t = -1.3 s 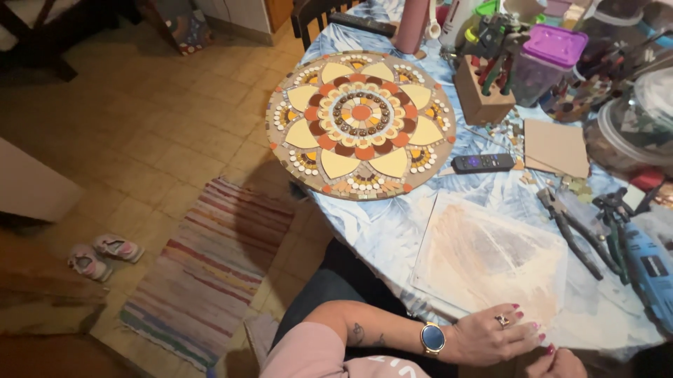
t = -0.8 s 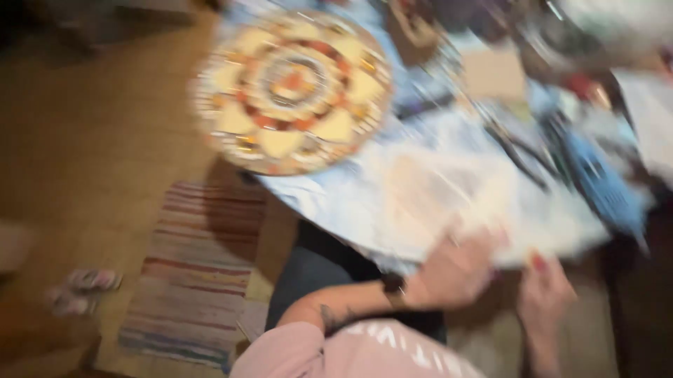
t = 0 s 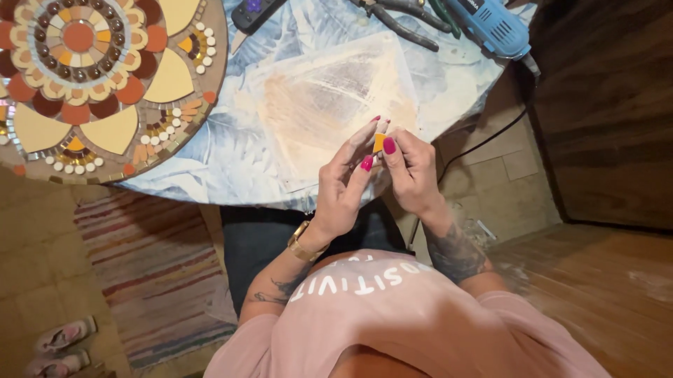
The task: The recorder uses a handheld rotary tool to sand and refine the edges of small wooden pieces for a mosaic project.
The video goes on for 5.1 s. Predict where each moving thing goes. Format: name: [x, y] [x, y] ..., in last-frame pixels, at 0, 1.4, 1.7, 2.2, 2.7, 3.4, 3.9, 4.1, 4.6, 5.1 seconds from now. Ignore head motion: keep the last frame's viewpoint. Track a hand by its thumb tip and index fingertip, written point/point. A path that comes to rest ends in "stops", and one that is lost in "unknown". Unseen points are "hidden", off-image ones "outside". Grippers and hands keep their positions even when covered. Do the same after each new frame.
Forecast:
small yellow triangular mosaic piece: [380, 143] [358, 169] [352, 174] [354, 171] [330, 186] [348, 181] [358, 177] [362, 175] [372, 171] [396, 184]
left hand: [372, 161]/[378, 121] [352, 179]/[353, 158] [346, 184]/[345, 162] [352, 184]/[339, 154] [274, 196]/[248, 164] [313, 214]/[317, 193] [312, 214]/[312, 196] [312, 215]/[311, 197] [326, 209]/[315, 185] [391, 203]/[386, 171]
right hand: [388, 140]/[381, 159] [368, 163]/[372, 181] [360, 167]/[370, 182] [357, 165]/[361, 184] [328, 191]/[336, 200] [349, 181]/[350, 172] [322, 169]/[327, 170] [320, 172]/[326, 173] [369, 172]/[383, 178] [398, 182]/[404, 204]

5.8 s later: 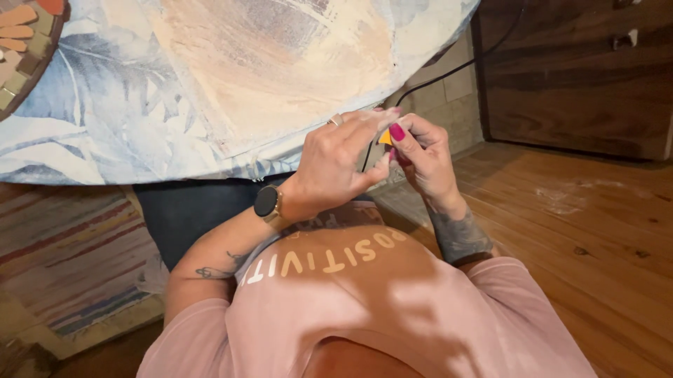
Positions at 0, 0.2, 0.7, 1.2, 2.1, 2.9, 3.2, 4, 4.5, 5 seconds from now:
small yellow triangular mosaic piece: [385, 136] [386, 133] [412, 109] [400, 85] [392, 81] [391, 82] [391, 80] [389, 81] [393, 97] [405, 98]
left hand: [392, 154]/[387, 121] [396, 142]/[385, 113] [393, 128]/[395, 93] [368, 107]/[378, 88] [358, 105]/[369, 87] stops
right hand: [397, 125]/[397, 143] [398, 124]/[389, 142] [421, 103]/[408, 127] [400, 88]/[399, 99] [394, 81]/[393, 92] [393, 80]/[391, 89] [393, 82]/[391, 92] [391, 83]/[391, 95] [394, 94]/[392, 106] [413, 96]/[405, 116]

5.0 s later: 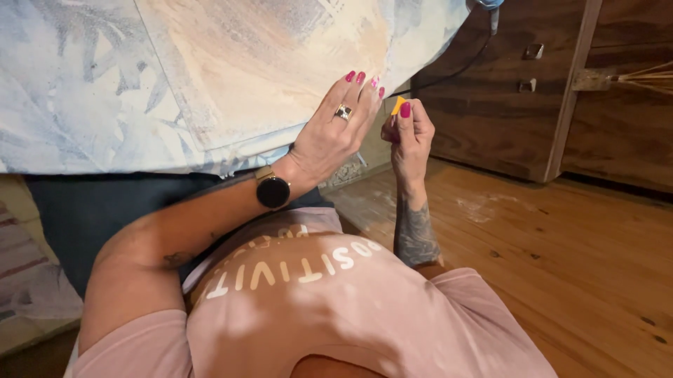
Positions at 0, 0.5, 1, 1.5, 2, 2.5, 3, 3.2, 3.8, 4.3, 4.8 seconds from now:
small yellow triangular mosaic piece: [399, 105] [392, 88] [394, 86] [394, 86] [397, 101] [398, 94] [394, 87] [396, 82] [402, 85] [398, 83] hidden
left hand: [366, 104]/[375, 89] [365, 105]/[375, 89] [367, 106]/[375, 91] [370, 102]/[378, 89] [373, 105]/[380, 94] [372, 102]/[381, 89] [373, 101]/[381, 87] [371, 102]/[379, 88] [375, 100]/[381, 86] [370, 104]/[377, 90] [365, 76]/[372, 60]
right hand: [408, 104]/[394, 122] [394, 90]/[387, 99] [398, 90]/[392, 100] [398, 86]/[391, 98] [404, 103]/[393, 116] [406, 93]/[392, 106] [397, 87]/[390, 97] [399, 87]/[393, 96] [398, 85]/[391, 93] [403, 85]/[394, 96] [379, 63]/[381, 73]

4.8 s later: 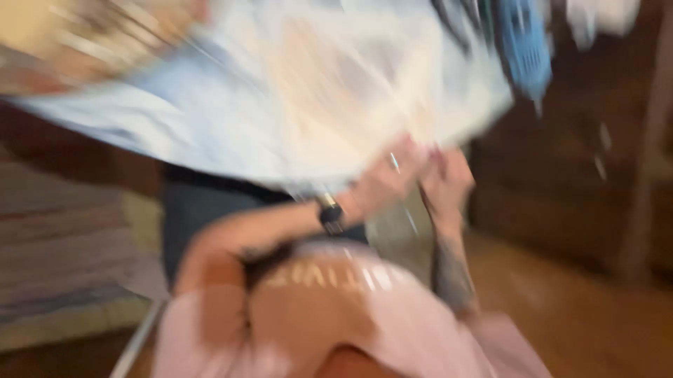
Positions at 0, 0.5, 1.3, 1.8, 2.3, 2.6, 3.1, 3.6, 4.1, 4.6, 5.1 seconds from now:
small yellow triangular mosaic piece: hidden hidden hidden hidden hidden [424, 130] [455, 187] [448, 175] [446, 163] [446, 162] [425, 204]
left hand: [422, 158]/[428, 149] [402, 160]/[421, 137] [394, 173]/[416, 143] [391, 166]/[412, 142] [393, 167]/[416, 146] [389, 146]/[411, 118] [421, 184]/[440, 163] [423, 185]/[442, 167] [428, 185]/[440, 166] [431, 185]/[442, 167] [410, 205]/[431, 168]
right hand: [435, 152]/[436, 159] [418, 119]/[416, 114] [422, 136]/[420, 145] [420, 134]/[417, 146] [424, 138]/[421, 140] [426, 133]/[427, 135] [464, 188]/[446, 205] [456, 174]/[446, 188] [444, 165]/[442, 180] [445, 164]/[441, 175] [434, 205]/[417, 219]

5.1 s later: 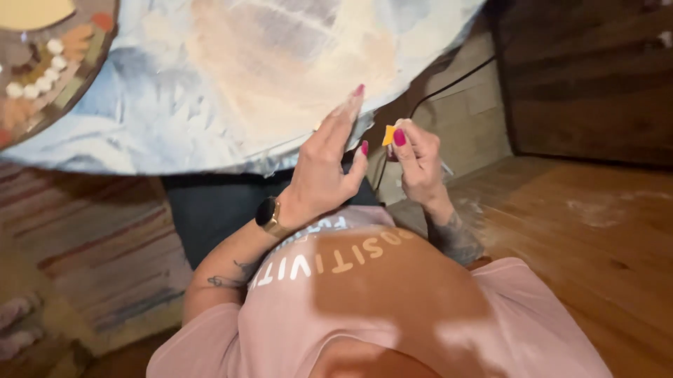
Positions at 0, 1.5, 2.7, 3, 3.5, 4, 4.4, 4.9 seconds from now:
small yellow triangular mosaic piece: [389, 134] [353, 154] [402, 102] [404, 89] [394, 85] stops
left hand: [365, 143]/[366, 93] [345, 167]/[347, 149] [372, 133]/[379, 101] [377, 116]/[392, 76] [367, 87]/[368, 79] [360, 87]/[365, 76] [358, 90]/[366, 79] [359, 98]/[374, 76]
right hand: [396, 132]/[387, 154] [363, 148]/[366, 169] [404, 106]/[403, 114] [406, 90]/[405, 97] [391, 87]/[398, 102] [391, 85]/[398, 99] [391, 87]/[399, 100] [395, 87]/[395, 96]

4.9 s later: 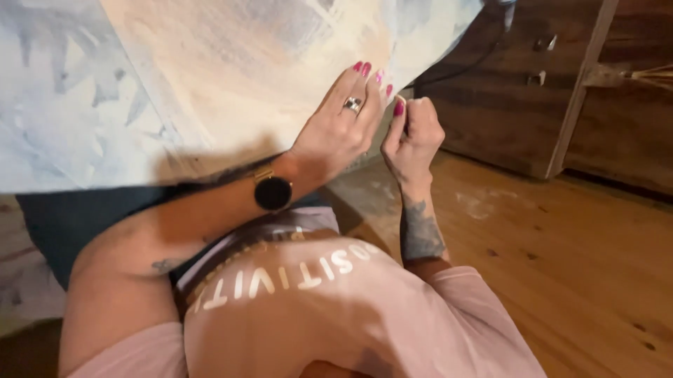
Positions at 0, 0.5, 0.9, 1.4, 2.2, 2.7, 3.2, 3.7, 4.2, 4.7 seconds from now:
small yellow triangular mosaic piece: [400, 100] [406, 112] [399, 99] [396, 102] [397, 104] [407, 125] [406, 120] [401, 92] stops
left hand: [359, 106]/[383, 88] [374, 105]/[380, 93] [373, 104]/[379, 92] [374, 105]/[380, 92] [375, 101]/[384, 89] [376, 101]/[381, 91] [379, 102]/[380, 94] [376, 102]/[380, 91] stops
right hand: [403, 107]/[400, 116] [416, 110]/[403, 127] [402, 102]/[397, 115] [396, 102]/[395, 116] [397, 101]/[394, 113] [418, 122]/[401, 143] [417, 119]/[402, 140] [406, 93]/[396, 108] [403, 96]/[396, 104] [401, 98]/[394, 107]

